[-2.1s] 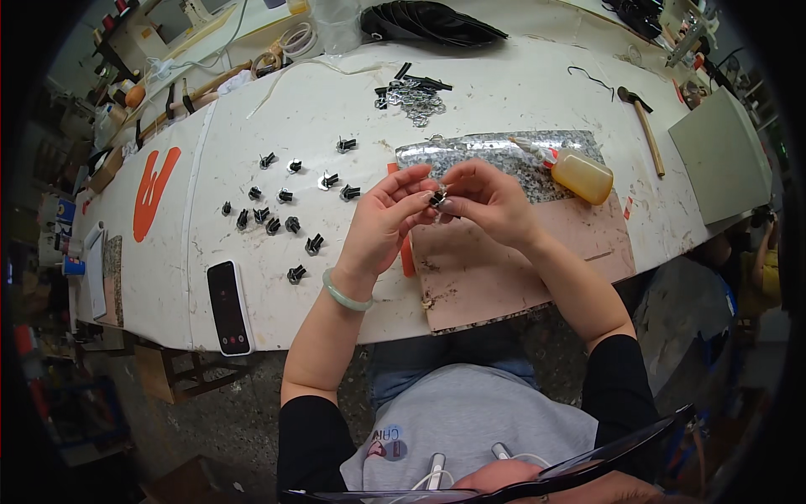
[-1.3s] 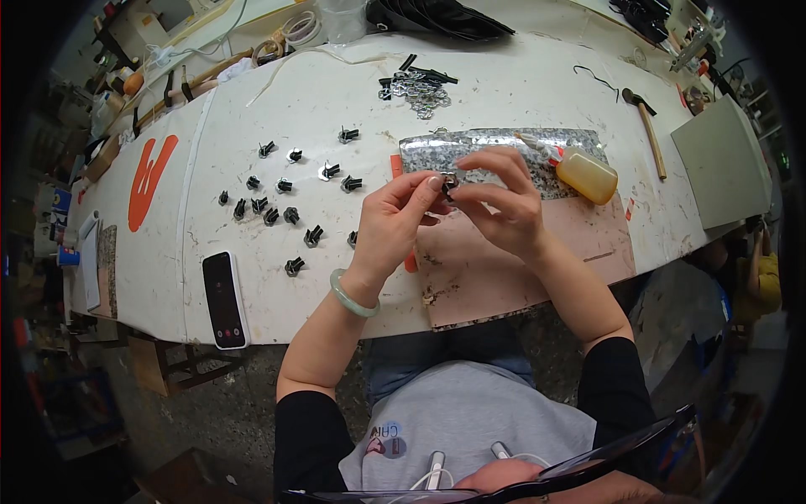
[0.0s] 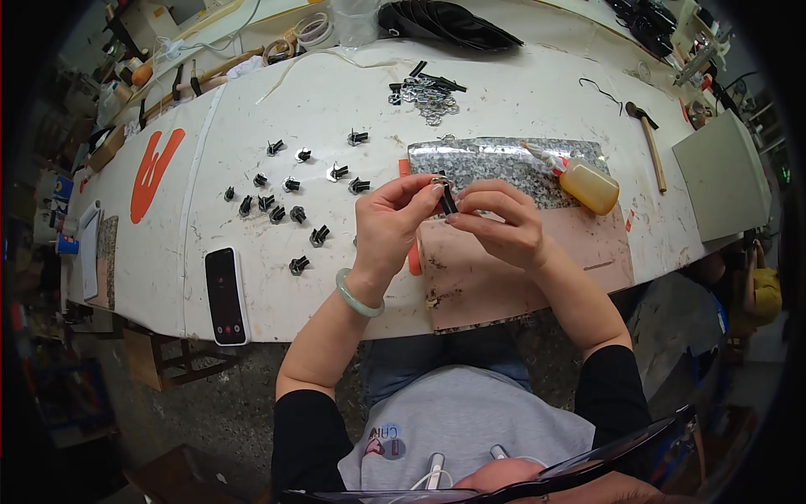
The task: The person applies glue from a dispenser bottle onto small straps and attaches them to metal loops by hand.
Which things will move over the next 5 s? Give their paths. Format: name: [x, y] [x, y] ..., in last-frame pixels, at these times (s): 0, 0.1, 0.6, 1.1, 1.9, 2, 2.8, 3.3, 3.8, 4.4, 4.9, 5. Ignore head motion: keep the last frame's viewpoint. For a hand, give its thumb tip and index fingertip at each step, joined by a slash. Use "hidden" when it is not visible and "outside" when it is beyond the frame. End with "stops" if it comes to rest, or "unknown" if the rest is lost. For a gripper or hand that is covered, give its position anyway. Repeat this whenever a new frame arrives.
black strap threaded on a metal loop: [446, 197] [446, 196] [446, 196] [456, 197] [483, 209] [460, 196] [448, 195] [449, 223] [442, 229] [429, 229] [429, 238] [428, 232]
stack of glossy black leather pieces: [448, 26] [448, 26] [448, 26] [448, 26] [448, 26] [448, 26] [448, 26] [448, 20] [479, 4] [637, 57] outside outside
left hand: [433, 188]/[436, 177] [432, 188]/[435, 176] [432, 189]/[436, 179] [446, 198]/[452, 186] [473, 224]/[479, 206] [455, 211]/[457, 192] [443, 191]/[448, 193] [443, 207]/[447, 207] [439, 212]/[439, 218] [423, 212]/[426, 218] [418, 222]/[421, 226] [421, 215]/[424, 219]
right hand: [470, 220]/[460, 219] [469, 218]/[459, 215] [467, 214]/[458, 208] [472, 198]/[470, 192] [489, 141]/[471, 141] [470, 144]/[454, 153] [455, 238]/[448, 221] [434, 46]/outside [474, 20]/outside [614, 76]/[627, 43] outside [510, 11]/outside

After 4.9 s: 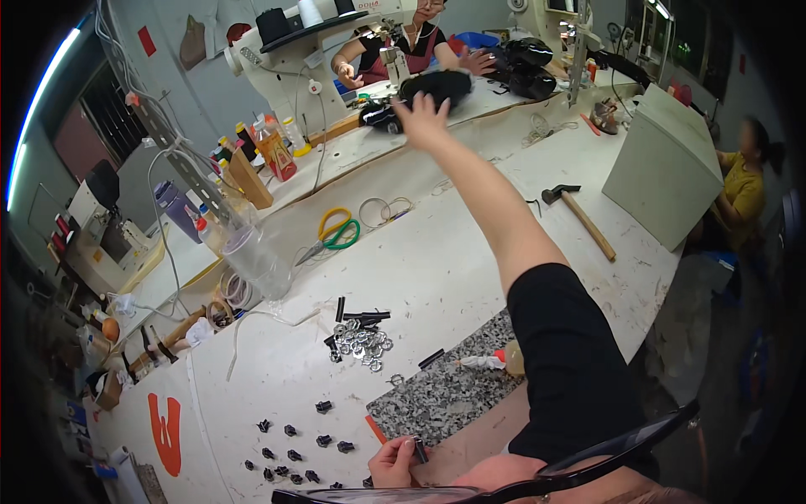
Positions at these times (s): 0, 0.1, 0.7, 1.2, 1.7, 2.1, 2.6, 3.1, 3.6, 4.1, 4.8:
black strap threaded on a metal loop: [419, 450] [415, 450] [418, 468] hidden hidden hidden hidden hidden hidden hidden hidden
small black strap: [431, 359] [431, 359] [431, 359] [418, 388] [406, 415] [412, 418] [412, 422] [413, 423] [414, 423] stops
left hand: [404, 444]/[409, 443] [403, 442]/[408, 440] [401, 458]/[412, 452] [353, 460]/[363, 458] [396, 449]/[399, 437] [384, 452]/[390, 431] [387, 448]/[400, 436] [386, 450]/[402, 437] [390, 454]/[401, 438] [390, 451]/[401, 436] [404, 456]/[404, 446]
right hand: [407, 138]/[395, 97] [391, 185]/[378, 148] [436, 472]/[413, 471] [423, 440]/[412, 430] [425, 447]/[407, 432] [422, 442]/[414, 433] [421, 448]/[416, 439] [424, 452]/[420, 443] [423, 448]/[421, 440] [425, 452]/[415, 445] [426, 444]/[418, 447]

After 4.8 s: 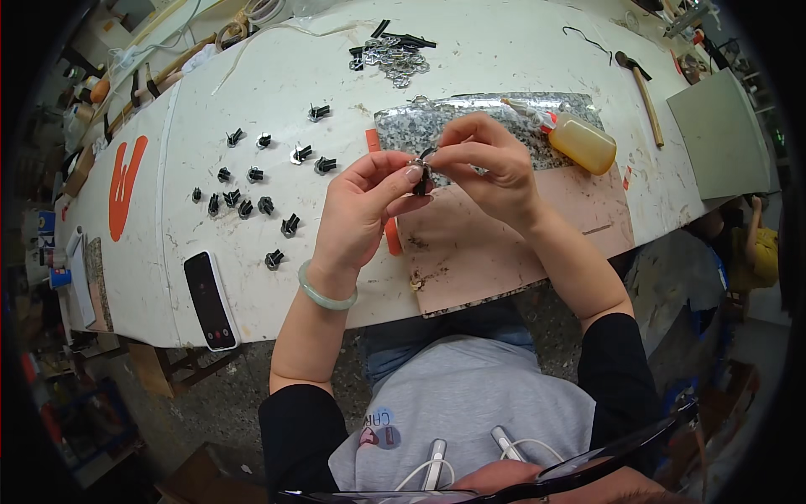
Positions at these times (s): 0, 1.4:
left hand: [411, 169]/[414, 161] [399, 168]/[400, 149]
right hand: [444, 166]/[437, 158] [437, 186]/[426, 185]

